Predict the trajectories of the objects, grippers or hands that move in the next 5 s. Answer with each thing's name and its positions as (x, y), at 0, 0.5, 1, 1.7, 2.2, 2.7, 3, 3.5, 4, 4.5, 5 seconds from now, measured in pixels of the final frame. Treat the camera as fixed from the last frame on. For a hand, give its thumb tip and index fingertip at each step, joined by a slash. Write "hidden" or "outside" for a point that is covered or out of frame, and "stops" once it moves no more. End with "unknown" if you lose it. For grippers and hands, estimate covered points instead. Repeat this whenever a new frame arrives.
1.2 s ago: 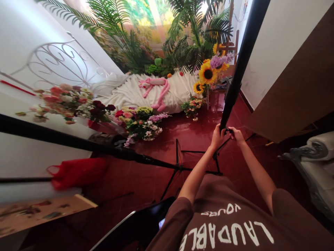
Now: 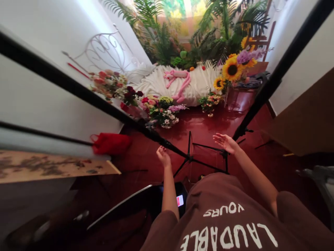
black telescopic light stand: (151, 135) (150, 133) (150, 129) (152, 130) (153, 130) (151, 123) (150, 123) (150, 121) (154, 125) stops
left hand: (160, 148)/(163, 147) (158, 140)/(162, 137) stops
right hand: (221, 136)/(217, 135) (178, 138)/(174, 142) (166, 142)/(169, 147) (164, 146)/(167, 149) (160, 149)/(157, 140) (140, 141)/(147, 142) (109, 133)/(130, 136) (133, 138)/(137, 129) (165, 153)/(164, 147) (166, 142)/(167, 143) (165, 143)/(168, 147)

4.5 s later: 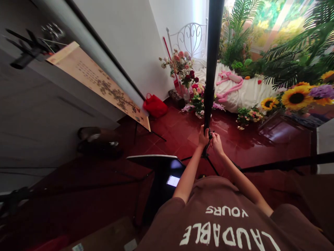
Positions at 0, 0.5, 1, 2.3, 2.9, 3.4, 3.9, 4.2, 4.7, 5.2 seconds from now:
black telescopic light stand: (276, 165) (276, 165) (276, 165) (276, 165) (300, 153) (298, 152) (298, 151) (299, 150) (299, 150) (307, 150)
black telescopic light stand: (207, 114) (207, 114) (207, 114) (201, 124) stops
left hand: (207, 128)/(208, 127) (208, 128)/(208, 126) (208, 128)/(208, 127) (261, 152)/(261, 152) (295, 166)/(296, 160) stops
right hand: (212, 133)/(211, 134) (212, 134)/(212, 137) (211, 135)/(210, 142) (283, 171)/(281, 172) (302, 170)/(292, 172) (307, 172)/(298, 175) (302, 172)/(299, 174) (304, 177)/(304, 175) (309, 173)/(306, 175) (301, 152)/(295, 155)

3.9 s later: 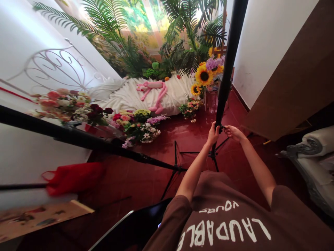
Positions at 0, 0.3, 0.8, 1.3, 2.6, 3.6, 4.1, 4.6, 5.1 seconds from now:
black telescopic light stand: (220, 112) (220, 111) (220, 111) (222, 108) (221, 108) (220, 112) (220, 112) (219, 113) (205, 136)
left hand: (219, 126)/(218, 122) (219, 126)/(218, 123) (219, 126)/(218, 122) (219, 126)/(218, 121) (218, 127)/(217, 121) (219, 127)/(218, 122) (219, 127)/(218, 122) (219, 127)/(217, 122) (189, 143)/(190, 144)
right hand: (224, 126)/(225, 129) (225, 130)/(226, 127) (227, 124)/(227, 126) (211, 115)/(212, 119) (212, 116)/(214, 111) (226, 125)/(225, 124) (228, 123)/(227, 123) (227, 120)/(224, 122) unknown

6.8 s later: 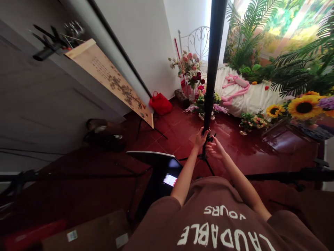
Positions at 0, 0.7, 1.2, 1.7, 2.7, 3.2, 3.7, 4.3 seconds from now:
right hand: (212, 135)/(210, 144) (211, 137)/(213, 144) (208, 140)/(213, 139) (198, 107)/(208, 90) (202, 124)/(206, 113) (203, 130)/(210, 117) (209, 141)/(210, 136) (210, 139)/(210, 139)

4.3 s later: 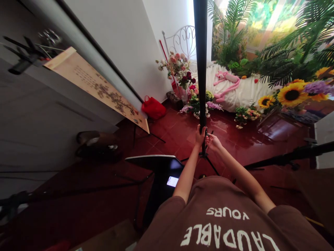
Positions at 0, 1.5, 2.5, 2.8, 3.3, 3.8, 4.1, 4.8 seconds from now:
black telescopic light stand: (274, 161) (274, 161) (316, 148) (315, 150) (315, 148) (315, 148) (316, 148) (312, 147)
black telescopic light stand: (202, 114) (207, 126) stops
right hand: (208, 134)/(208, 133) (239, 154)/(237, 156) (296, 171)/(292, 165) (295, 170)/(291, 166) (293, 170)/(291, 165) (296, 166)/(295, 164) (297, 165)/(293, 166) (299, 168)/(302, 161)

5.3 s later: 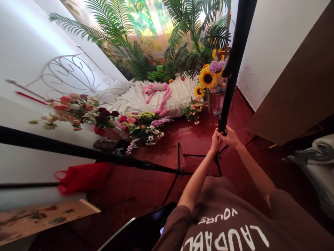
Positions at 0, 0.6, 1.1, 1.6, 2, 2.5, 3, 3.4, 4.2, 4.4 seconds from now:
black telescopic light stand: (224, 117) (224, 115) (225, 117) (224, 118) (224, 119) (224, 119) (224, 119) (220, 130) stops
black telescopic light stand: (138, 164) (138, 164) (138, 164) (138, 164) (138, 164) (138, 164) (138, 164) (138, 164) (121, 158) (124, 159)
left hand: (222, 132)/(222, 130) (223, 132)/(222, 130) (223, 133)/(222, 130) (223, 133)/(222, 130) (223, 133)/(222, 130) (223, 133)/(222, 130) (224, 133)/(222, 130) (206, 147)/(208, 146) (134, 164)/(139, 159) (134, 165)/(141, 161)
right hand: (217, 132)/(218, 128) (213, 105)/(216, 114) (225, 133)/(226, 126) (230, 133)/(229, 132) (230, 132)/(228, 132) (230, 133)/(228, 134) (228, 127)/(230, 138) (222, 139)/(221, 144) (183, 154)/(188, 158) (163, 157)/(166, 158)

